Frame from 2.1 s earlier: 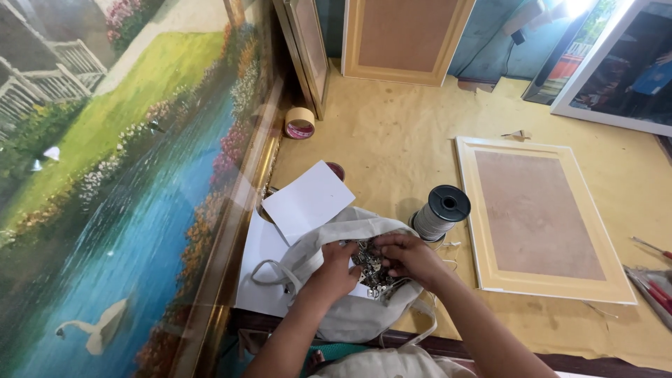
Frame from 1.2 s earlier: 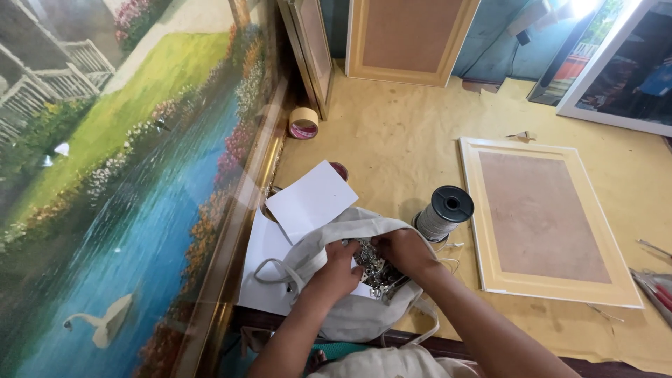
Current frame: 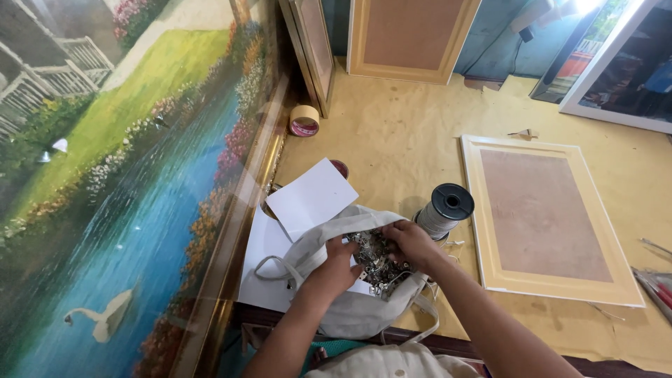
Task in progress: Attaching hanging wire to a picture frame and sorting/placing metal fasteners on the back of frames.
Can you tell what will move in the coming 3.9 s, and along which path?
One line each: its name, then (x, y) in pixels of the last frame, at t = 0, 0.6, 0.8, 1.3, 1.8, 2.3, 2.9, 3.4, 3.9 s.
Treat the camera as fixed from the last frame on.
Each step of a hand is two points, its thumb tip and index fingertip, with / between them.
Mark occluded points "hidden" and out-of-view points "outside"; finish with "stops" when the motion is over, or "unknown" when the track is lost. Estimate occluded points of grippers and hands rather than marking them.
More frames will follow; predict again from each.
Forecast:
right hand: (383, 232)/(380, 234) (368, 241)/(367, 244) (372, 244)/(366, 243) (363, 251)/(362, 245) (357, 244)/(366, 241) (366, 239)/(377, 231) (359, 241)/(367, 232) (367, 234)/(377, 229) (370, 233)/(380, 229)

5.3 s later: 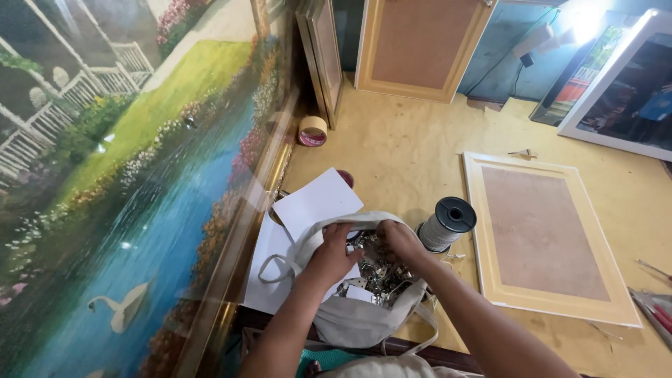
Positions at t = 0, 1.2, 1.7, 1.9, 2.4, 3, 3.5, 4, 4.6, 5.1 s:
left hand: (361, 252)/(354, 220) (352, 248)/(359, 251) (353, 249)/(359, 253) (352, 249)/(359, 252) (355, 249)/(360, 252) (353, 250)/(361, 248) (351, 254)/(363, 233) (349, 254)/(361, 232) (346, 272)/(352, 270) (350, 274)/(355, 265)
right hand: (376, 226)/(380, 234) (380, 241)/(380, 240) (374, 249)/(370, 245) (376, 247)/(373, 244) (379, 253)/(378, 254) (388, 226)/(388, 237) (378, 237)/(373, 234) (383, 234)/(377, 229) (366, 264)/(362, 258) (378, 262)/(370, 248)

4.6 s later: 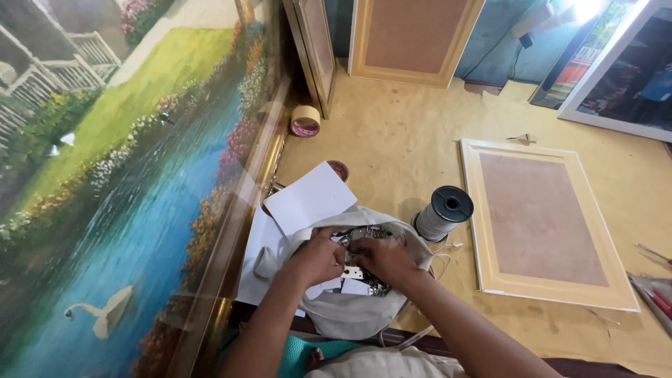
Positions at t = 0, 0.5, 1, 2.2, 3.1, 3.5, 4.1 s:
left hand: (340, 266)/(346, 265) (344, 268)/(350, 259) (347, 286)/(349, 285) (370, 297)/(367, 286) (373, 296)/(365, 294) (372, 296)/(364, 293) (373, 297)/(372, 290)
right hand: (361, 258)/(356, 252) (373, 256)/(365, 242) (367, 260)/(365, 250) (386, 280)/(384, 276) (397, 254)/(399, 261) (403, 255)/(407, 264) (401, 259)/(393, 259)

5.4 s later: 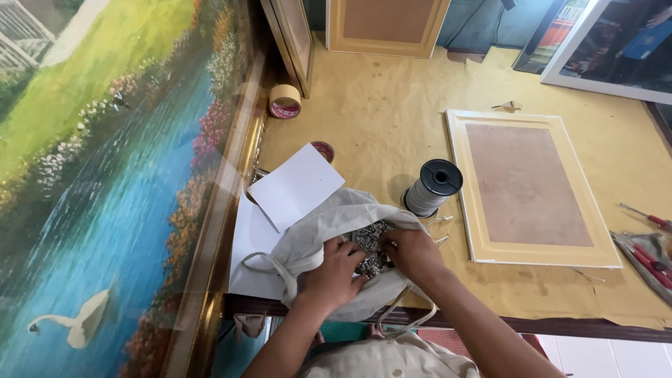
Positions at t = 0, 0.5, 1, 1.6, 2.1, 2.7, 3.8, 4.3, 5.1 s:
handful of small metal fasteners: hidden hidden hidden (392, 246) (394, 241) (395, 242) (406, 249) (401, 248) hidden
right hand: (388, 247)/(382, 242) (382, 247)/(379, 245) (386, 234)/(398, 240) (403, 214)/(369, 221) (413, 209)/(373, 216) (416, 209)/(373, 217) (400, 234)/(383, 218) (403, 246)/(381, 220) (387, 238)/(386, 235)

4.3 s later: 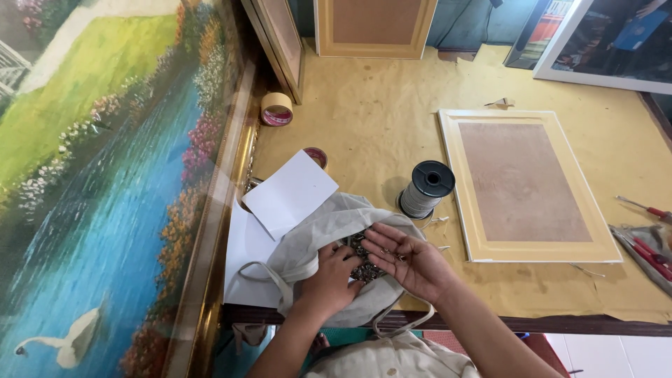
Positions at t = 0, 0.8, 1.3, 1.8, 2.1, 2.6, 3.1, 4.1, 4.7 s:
grey cloth bag of metal hardware: (341, 260) (343, 259) (343, 259) (345, 260) (345, 260) (344, 262) (344, 260) (385, 243) (385, 243)
handful of small metal fasteners: (395, 255) hidden hidden hidden hidden hidden hidden hidden (549, 217)
left hand: (363, 283)/(362, 265) (362, 283)/(360, 275) (362, 284)/(352, 250) (357, 290)/(353, 267) (357, 288)/(351, 272) (356, 294)/(349, 277) (358, 287)/(353, 273) (507, 283)/(511, 277) (548, 266)/(550, 261)
right hand: (395, 253)/(374, 227) (382, 244)/(381, 242) (370, 264)/(368, 253) (374, 258)/(369, 250) (364, 269)/(362, 261) (369, 264)/(366, 260) (386, 249)/(388, 256) (539, 231)/(529, 237) (599, 213)/(570, 199)

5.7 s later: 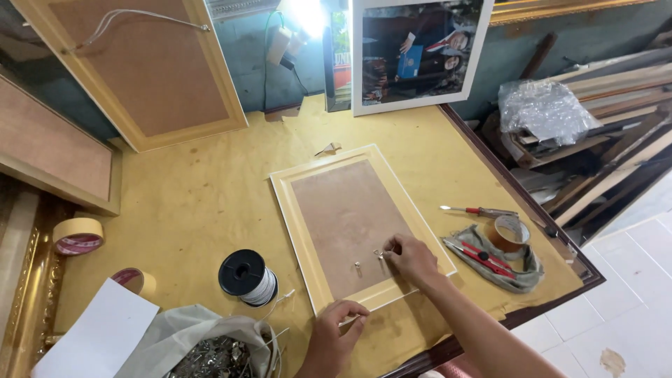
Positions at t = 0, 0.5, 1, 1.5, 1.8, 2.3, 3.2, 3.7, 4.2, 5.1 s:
small metal ring hanger: (385, 253) (374, 259) (374, 266) (374, 268) (372, 269) (369, 267) (373, 269) (370, 271) (361, 263) (363, 264)
left hand: (363, 319)/(367, 316) (366, 271)/(366, 269) (374, 273)/(374, 268) (370, 274)/(373, 271) (371, 274)/(371, 274) (367, 273)/(367, 274) (369, 271)/(370, 271) stops
right hand: (387, 253)/(386, 253) (380, 264)/(381, 259) (377, 269)/(376, 263) (376, 269)/(374, 262) (375, 270)/(376, 265) (371, 264)/(374, 274) (375, 271)/(380, 275) (373, 274)/(380, 280) (388, 252)/(387, 251) (381, 259)/(379, 256)

